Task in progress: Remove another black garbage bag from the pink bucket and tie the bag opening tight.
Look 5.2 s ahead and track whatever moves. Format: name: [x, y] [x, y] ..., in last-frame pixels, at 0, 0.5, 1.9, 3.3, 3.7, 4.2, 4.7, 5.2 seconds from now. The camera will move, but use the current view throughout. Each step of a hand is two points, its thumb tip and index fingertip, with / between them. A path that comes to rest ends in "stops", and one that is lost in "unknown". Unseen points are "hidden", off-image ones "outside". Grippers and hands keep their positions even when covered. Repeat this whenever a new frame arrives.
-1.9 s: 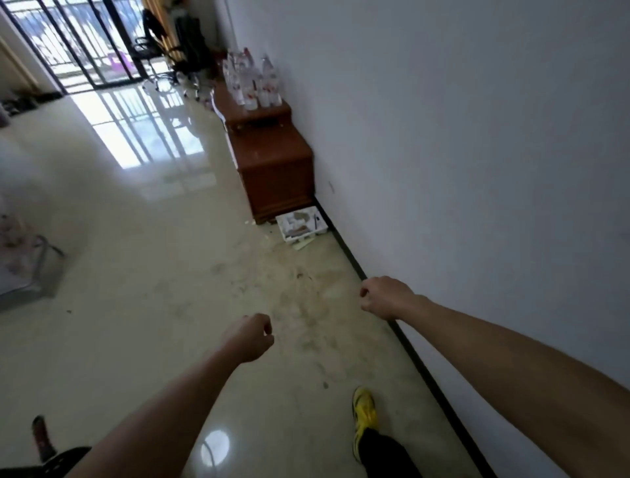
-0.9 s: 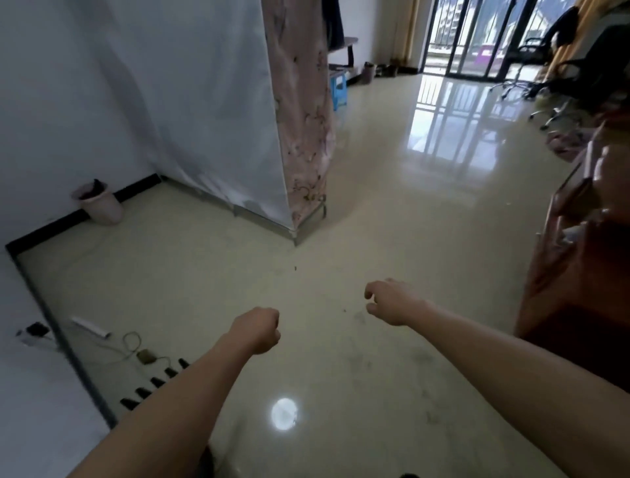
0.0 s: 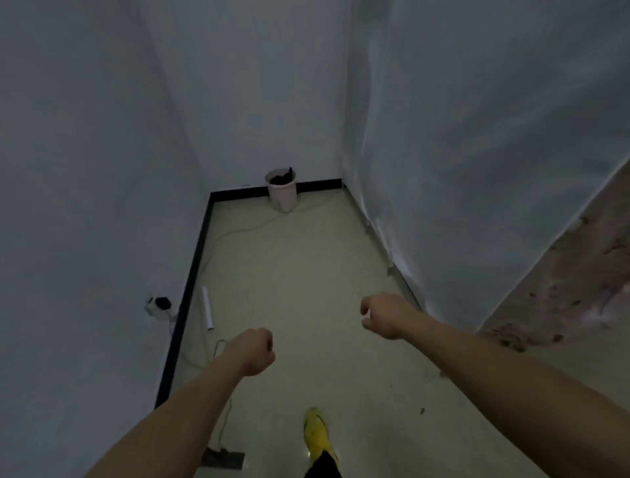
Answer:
black garbage bag: [282, 178] [282, 178] [282, 178] [275, 173] [270, 155] [260, 148] [266, 177] [280, 210]
left hand: [272, 352]/[268, 349] [271, 206]/[268, 208] [252, 132]/[251, 135] [276, 175]/[278, 177] [264, 153]/[266, 156] [253, 145]/[254, 148] [248, 173]/[251, 176] [261, 208]/[263, 211]
right hand: [364, 318]/[363, 308] [331, 193]/[333, 193] [284, 130]/[286, 133] [282, 169]/[283, 170] [284, 149]/[285, 153] [286, 146]/[286, 144] [288, 160]/[288, 157] [292, 197]/[291, 192]

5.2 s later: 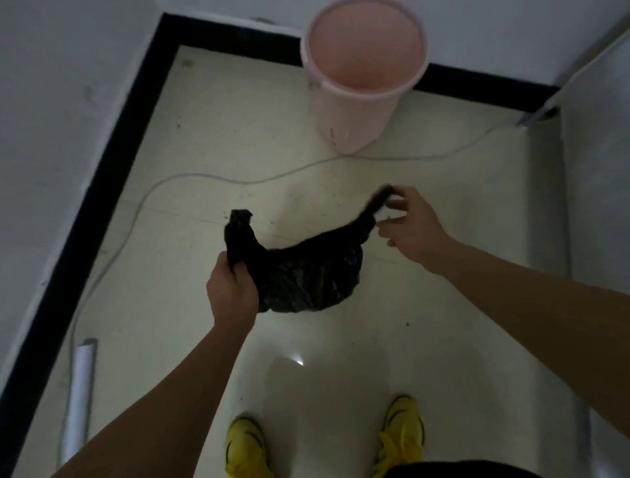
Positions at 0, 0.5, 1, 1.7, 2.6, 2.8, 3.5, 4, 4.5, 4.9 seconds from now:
black garbage bag: [308, 276] [292, 282] [291, 290] [281, 290] [290, 298] [292, 302] [292, 302] [288, 306] [290, 299] [291, 290]
left hand: [233, 257]/[241, 263] [255, 237]/[252, 238] [240, 259]/[245, 257] [223, 259]/[230, 265] [260, 265]/[267, 275] [276, 273]/[276, 283] [284, 286]/[283, 285] [254, 276]/[245, 291] [278, 286]/[273, 287] [254, 265]/[254, 264]
right hand: [377, 228]/[384, 193] [297, 253]/[326, 210] [299, 263]/[299, 265] [276, 251]/[272, 245] [296, 261]/[292, 265] [280, 243]/[284, 258] [291, 243]/[286, 249] [277, 286]/[280, 287] [296, 261]/[296, 259] [282, 252]/[278, 248]

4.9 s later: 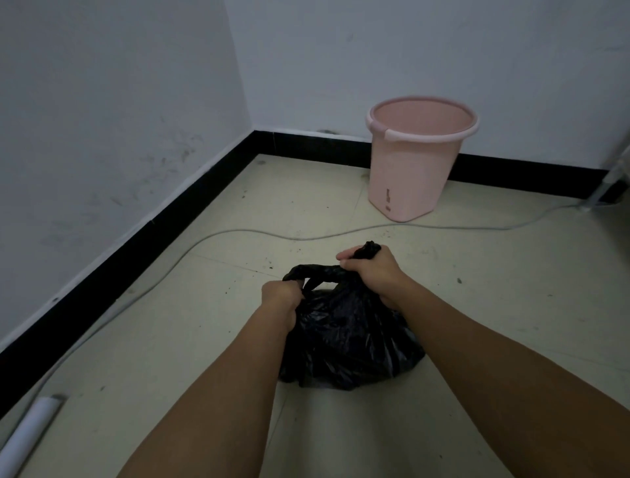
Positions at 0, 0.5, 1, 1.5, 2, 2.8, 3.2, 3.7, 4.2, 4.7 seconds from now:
black garbage bag: [346, 333] [347, 324] [345, 331] [346, 336] [361, 319] [344, 397] [350, 388] [332, 360] [345, 364] [344, 365]
left hand: [305, 285]/[303, 290] [280, 253]/[274, 260] [256, 285]/[252, 291] [317, 300]/[308, 323] [305, 268]/[294, 273] [288, 240]/[285, 241] [306, 279]/[300, 292] [271, 261]/[276, 263] [328, 284]/[327, 292] [280, 259]/[284, 261]
right hand: [343, 264]/[338, 260] [417, 236]/[395, 241] [466, 248]/[443, 260] [383, 247]/[369, 263] [375, 237]/[372, 252] [295, 301]/[323, 325] [329, 287]/[332, 298] [348, 285]/[335, 292] [355, 279]/[336, 283] [354, 243]/[343, 257]

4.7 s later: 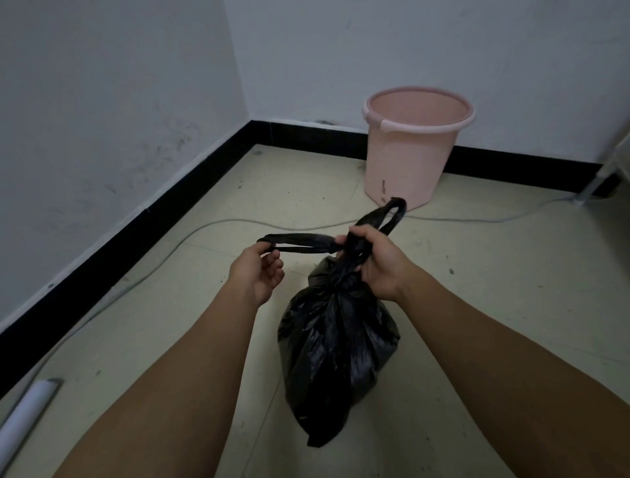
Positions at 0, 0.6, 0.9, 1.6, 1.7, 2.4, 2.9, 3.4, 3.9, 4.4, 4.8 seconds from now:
black garbage bag: [335, 350] [348, 347] [345, 343] [324, 339] [331, 344] [334, 352] [334, 348] [327, 340] [328, 327] [314, 257] hidden
left hand: [273, 247]/[277, 249] [337, 298]/[336, 293] [336, 286]/[332, 288] [328, 277]/[327, 277] [331, 277]/[328, 278] [329, 282]/[333, 278] [321, 277]/[317, 276] [298, 279]/[295, 282] [272, 366]/[272, 370] [187, 406]/[189, 411] unknown
right hand: [347, 232]/[336, 245] [349, 248]/[339, 256] [342, 249]/[336, 262] [347, 269]/[354, 265] [356, 260]/[359, 263] [333, 275]/[348, 274] [346, 256]/[343, 261] [368, 250]/[367, 254] [365, 272]/[367, 274] [353, 264]/[414, 253] unknown

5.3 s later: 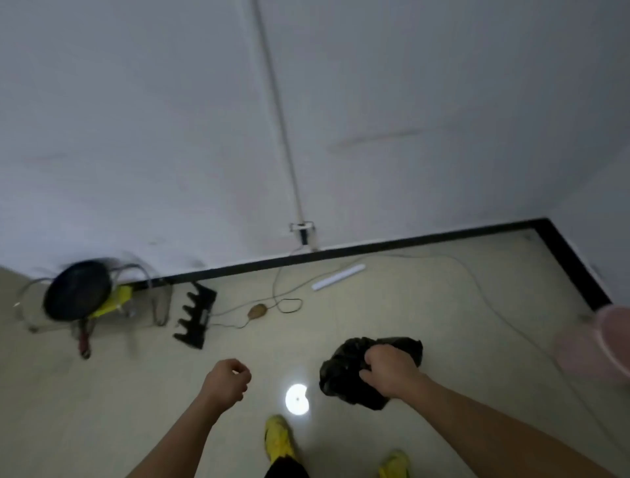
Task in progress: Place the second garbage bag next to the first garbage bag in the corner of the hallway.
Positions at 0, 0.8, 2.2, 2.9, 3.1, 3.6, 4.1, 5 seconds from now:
black garbage bag: [358, 371] outside outside outside outside outside outside hidden
left hand: [245, 378]/[249, 383] outside outside outside outside outside outside outside
right hand: [360, 369]/[374, 378] outside outside outside outside outside outside outside

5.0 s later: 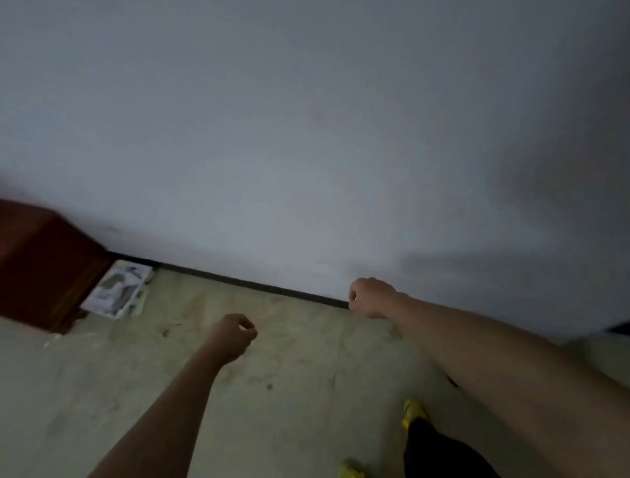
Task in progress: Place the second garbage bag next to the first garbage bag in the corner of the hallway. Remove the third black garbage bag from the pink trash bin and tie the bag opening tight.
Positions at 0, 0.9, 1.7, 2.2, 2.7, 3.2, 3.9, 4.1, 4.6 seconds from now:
left hand: [254, 335]/[252, 337] outside outside outside outside outside outside outside outside
right hand: [355, 307]/[355, 307] outside outside outside outside outside outside outside outside

